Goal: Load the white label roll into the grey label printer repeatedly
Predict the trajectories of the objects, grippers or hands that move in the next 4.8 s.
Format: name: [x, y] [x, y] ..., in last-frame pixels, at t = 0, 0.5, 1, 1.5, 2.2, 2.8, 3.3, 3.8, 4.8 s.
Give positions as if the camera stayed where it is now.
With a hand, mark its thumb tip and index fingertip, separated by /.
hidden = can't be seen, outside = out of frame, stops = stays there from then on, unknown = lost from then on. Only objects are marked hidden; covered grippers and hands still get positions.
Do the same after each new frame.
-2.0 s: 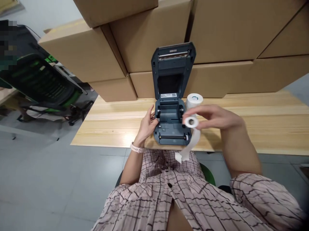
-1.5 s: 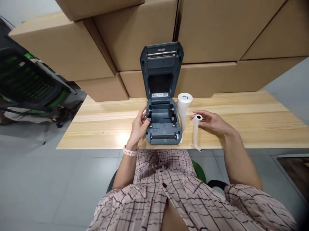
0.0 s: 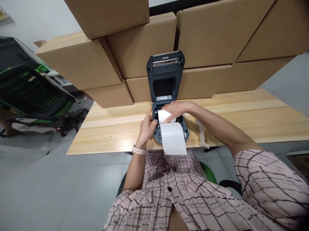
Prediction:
grey label printer with hinged lid: [167, 103] [166, 103] [166, 103] [166, 103] [170, 118] stops
left hand: [156, 121]/[152, 106] [157, 120]/[154, 108] [156, 119]/[154, 110] [169, 135]/[152, 121] [168, 143]/[150, 124] [164, 129]/[152, 119] [157, 144]/[155, 144] [177, 152]/[175, 151] [151, 135]/[151, 124]
right hand: [164, 124]/[163, 114] [166, 146]/[159, 132] [166, 148]/[159, 133] [193, 85]/[186, 78] [189, 122]/[175, 117] [186, 135]/[175, 127] [186, 135]/[175, 127] [181, 134]/[170, 125] [191, 135]/[187, 121]

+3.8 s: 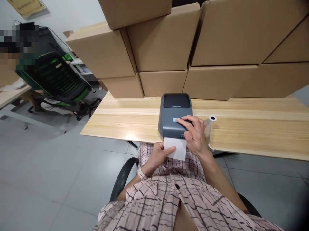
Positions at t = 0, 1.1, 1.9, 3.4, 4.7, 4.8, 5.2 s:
grey label printer with hinged lid: [176, 116] [176, 115] [176, 100] stops
large white label roll: [175, 112] [175, 112] [175, 112] [201, 96] [198, 100] stops
small, nearly used-up white label roll: [211, 121] [211, 121] [211, 121] hidden [173, 116] stops
left hand: [178, 147]/[177, 148] [156, 128]/[158, 118] unknown
right hand: [185, 131]/[176, 121] [195, 134]/[194, 120] [190, 61]/[200, 46] [198, 100]/[199, 89] [170, 118]/[165, 113] [170, 118]/[164, 113] [174, 127]/[168, 126]

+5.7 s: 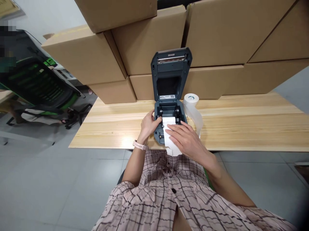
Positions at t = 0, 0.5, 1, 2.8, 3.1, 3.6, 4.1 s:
grey label printer with hinged lid: [169, 102] [170, 101] [169, 102] [170, 119] [169, 119] [172, 113] [169, 102]
left hand: [161, 117]/[157, 110] [168, 129]/[171, 121] [171, 148]/[173, 135] unknown
right hand: [170, 136]/[163, 133] [173, 140]/[167, 137] [198, 40]/[183, 44] [183, 132]/[176, 126] [174, 130]/[169, 127] [192, 127]/[196, 100] [184, 68]/[187, 52]

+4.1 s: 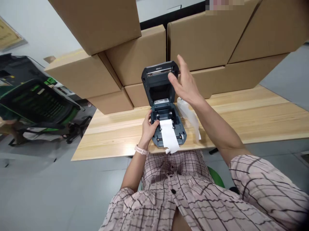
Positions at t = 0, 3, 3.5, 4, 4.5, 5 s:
large white label roll: [182, 103] [163, 120] stops
left hand: [159, 120]/[153, 110] [155, 122]/[152, 109] [154, 121]/[152, 113] [155, 121]/[152, 115] [156, 121]/[152, 116] [165, 138]/[152, 126]
right hand: [170, 76]/[171, 63] [159, 127]/[156, 117] [165, 147]/[158, 136] [164, 146]/[160, 138] [164, 148]/[160, 138] [192, 103]/[186, 93]

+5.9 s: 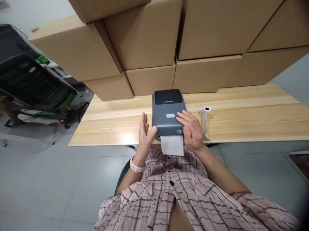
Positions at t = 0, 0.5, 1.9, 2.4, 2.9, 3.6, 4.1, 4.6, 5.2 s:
grey label printer with hinged lid: [169, 113] [170, 112] [169, 115] [169, 115] [171, 106] [168, 98] stops
large white label roll: [168, 110] [168, 110] [168, 110] [168, 110] [168, 110] [168, 110] [169, 111] [202, 91] [189, 99]
left hand: [156, 126]/[144, 112] [163, 122]/[154, 112] unknown
right hand: [185, 128]/[174, 119] [187, 132]/[177, 122] [177, 128]/[173, 121] [191, 133]/[187, 117] [199, 109]/[193, 81] [172, 71]/[172, 61] [165, 119]/[157, 108] [199, 96]/[198, 78] [207, 106]/[205, 95]

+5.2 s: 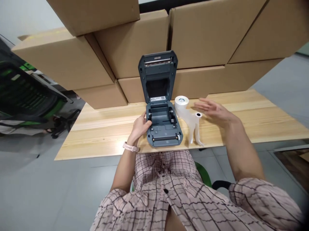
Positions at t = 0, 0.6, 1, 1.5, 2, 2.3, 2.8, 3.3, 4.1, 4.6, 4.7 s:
grey label printer with hinged lid: [160, 103] [160, 103] [159, 104] [160, 103] [160, 103] [160, 103] [160, 103] [163, 116] [161, 121] stops
small, nearly used-up white label roll: [197, 117] [173, 127] [161, 123] [161, 123] [161, 123] [162, 122] [162, 123] [162, 123] hidden hidden hidden
right hand: [198, 112]/[195, 101] [177, 133]/[163, 126] [157, 125]/[151, 120] [163, 144]/[156, 130] [163, 158]/[155, 132] [163, 159]/[155, 134] [178, 61]/[179, 51] [183, 96]/[167, 94] [174, 129]/[162, 124] stops

